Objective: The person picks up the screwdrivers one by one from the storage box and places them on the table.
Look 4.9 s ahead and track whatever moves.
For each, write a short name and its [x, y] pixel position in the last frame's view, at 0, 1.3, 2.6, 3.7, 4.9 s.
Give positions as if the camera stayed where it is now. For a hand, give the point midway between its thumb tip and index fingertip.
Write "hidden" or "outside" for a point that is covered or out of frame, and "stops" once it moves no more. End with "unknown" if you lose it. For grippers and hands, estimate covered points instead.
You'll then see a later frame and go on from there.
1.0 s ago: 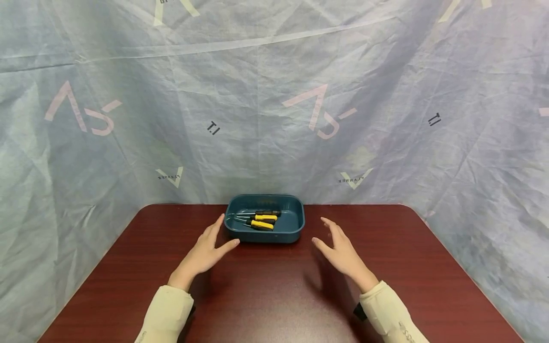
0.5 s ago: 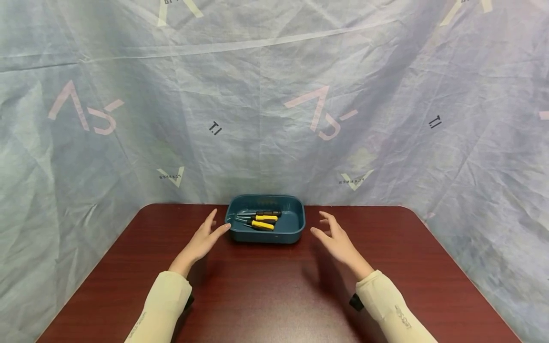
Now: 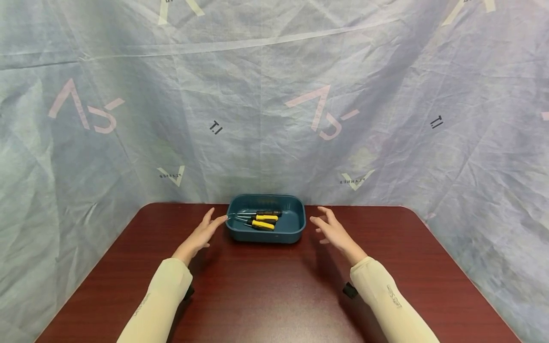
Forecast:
teal plastic storage box: [266, 218] [265, 219] [266, 218] [269, 223] [275, 232]
left hand: [218, 212] [228, 209] [230, 218] [233, 222] [238, 232]
right hand: [315, 212] [306, 210] [303, 215] [306, 219] [313, 228]

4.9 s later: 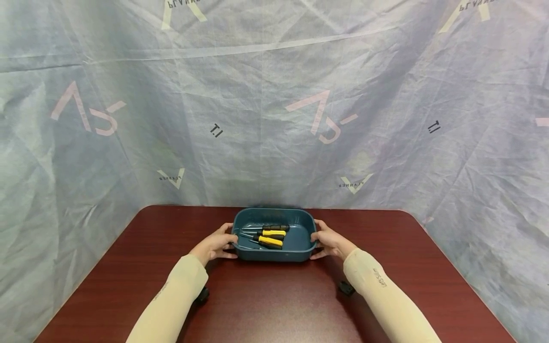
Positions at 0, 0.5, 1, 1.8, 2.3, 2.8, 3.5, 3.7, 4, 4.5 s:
teal plastic storage box: [274, 234] [276, 238] [278, 243] [281, 248] [282, 253] [283, 258] [284, 263] [285, 265] [286, 268] [285, 272]
left hand: [237, 234] [239, 239] [240, 243] [241, 249] [242, 254] [242, 259] [242, 265] [242, 267] [242, 271] [241, 275]
right hand: [312, 231] [315, 235] [318, 238] [321, 245] [323, 249] [324, 254] [326, 258] [327, 260] [328, 263] [329, 267]

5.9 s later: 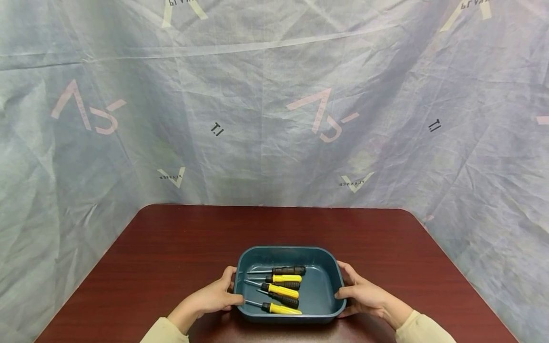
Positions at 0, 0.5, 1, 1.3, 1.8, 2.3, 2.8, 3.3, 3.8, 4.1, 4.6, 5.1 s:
right hand: [335, 279] [335, 280] [335, 278] [338, 275] [346, 266] [341, 259] [331, 251] [314, 249] [298, 252] [292, 254] [284, 259] [281, 263]

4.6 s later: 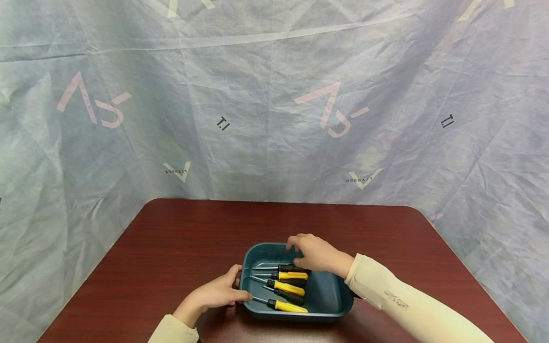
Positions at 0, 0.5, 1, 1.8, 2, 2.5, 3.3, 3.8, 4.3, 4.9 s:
right hand: [291, 257] [287, 260] [287, 262] [285, 264] [285, 266] stops

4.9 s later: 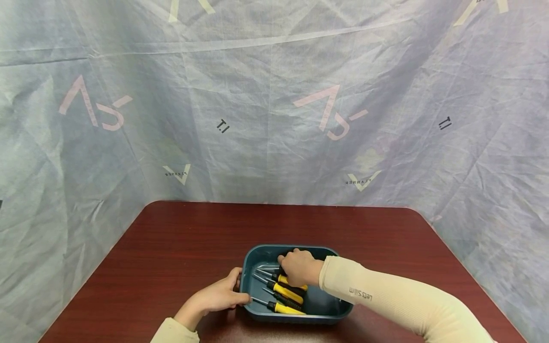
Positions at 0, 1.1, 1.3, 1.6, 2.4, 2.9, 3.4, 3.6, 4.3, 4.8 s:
black-handled screwdriver: [285, 267] [288, 258] [289, 256] [292, 252] [301, 242] [311, 234] [320, 228] [325, 227] [339, 223] [348, 225]
right hand: [283, 272] [288, 260] [289, 257] [292, 252] [302, 242] [312, 236] [321, 230] [325, 228] [339, 225] [350, 227]

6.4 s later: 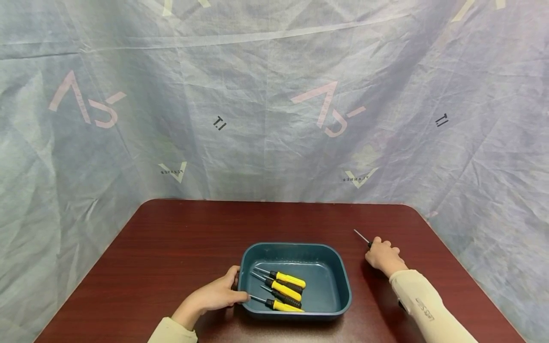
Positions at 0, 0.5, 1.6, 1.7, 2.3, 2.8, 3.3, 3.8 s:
right hand: [376, 251] [379, 253] [377, 252] [376, 251] [369, 240] [356, 230] [339, 225] [323, 227]

